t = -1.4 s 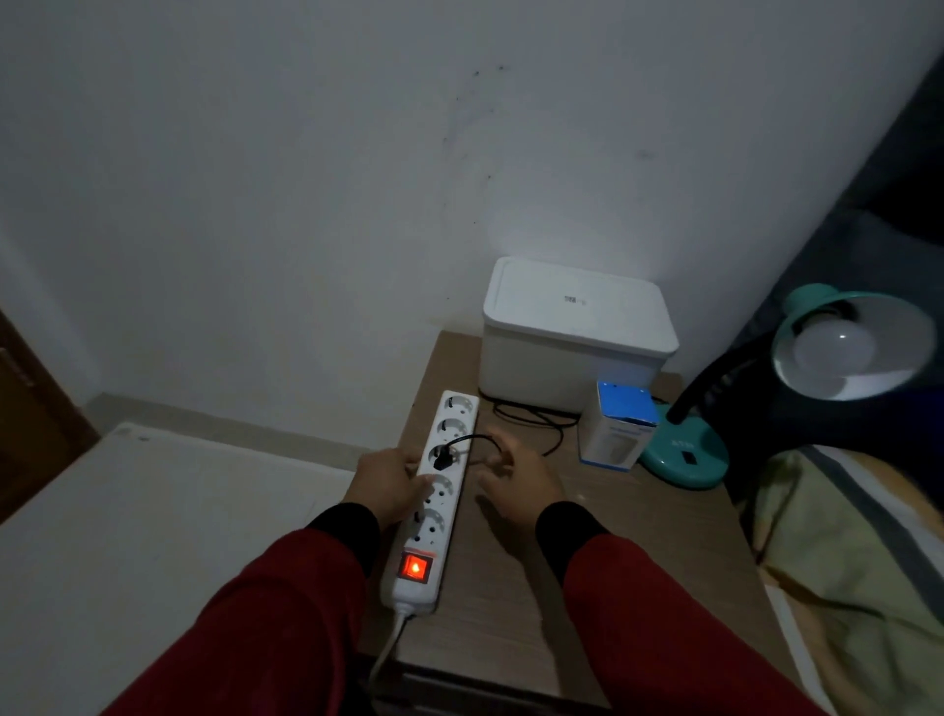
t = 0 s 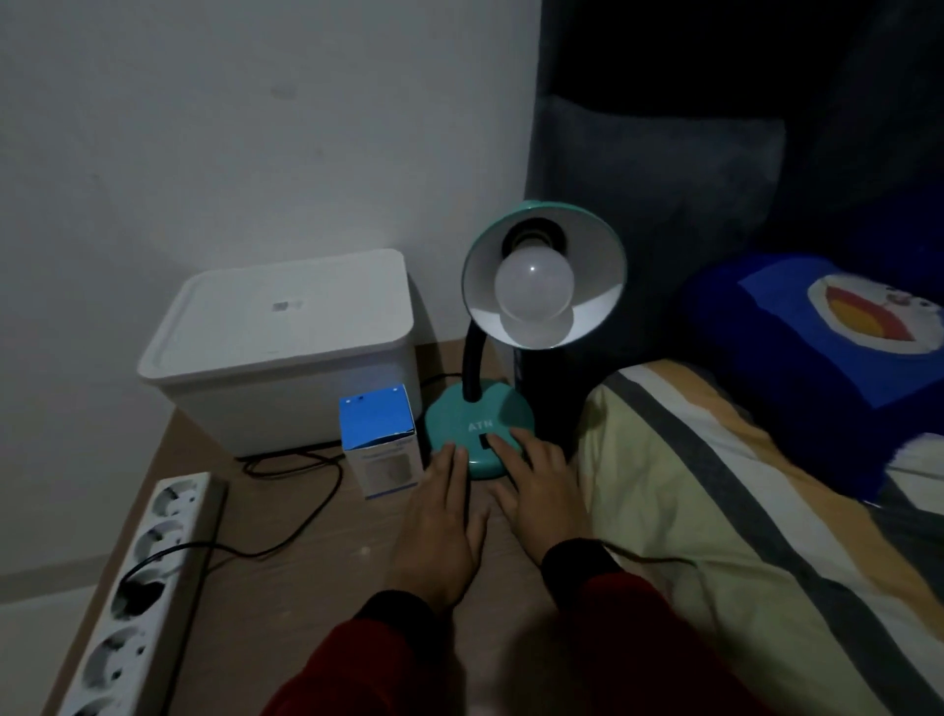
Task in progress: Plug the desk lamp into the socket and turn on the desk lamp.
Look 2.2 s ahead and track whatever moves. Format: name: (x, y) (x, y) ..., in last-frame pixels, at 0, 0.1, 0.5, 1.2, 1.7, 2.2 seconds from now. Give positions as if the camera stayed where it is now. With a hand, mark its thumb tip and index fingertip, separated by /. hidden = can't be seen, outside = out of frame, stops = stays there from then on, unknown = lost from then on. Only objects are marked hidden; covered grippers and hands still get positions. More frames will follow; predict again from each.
right hand: (492, 492)/(490, 445) (489, 483)/(487, 449) (495, 482)/(507, 465) (495, 480)/(506, 457) (493, 479)/(493, 438) (490, 481)/(488, 434)

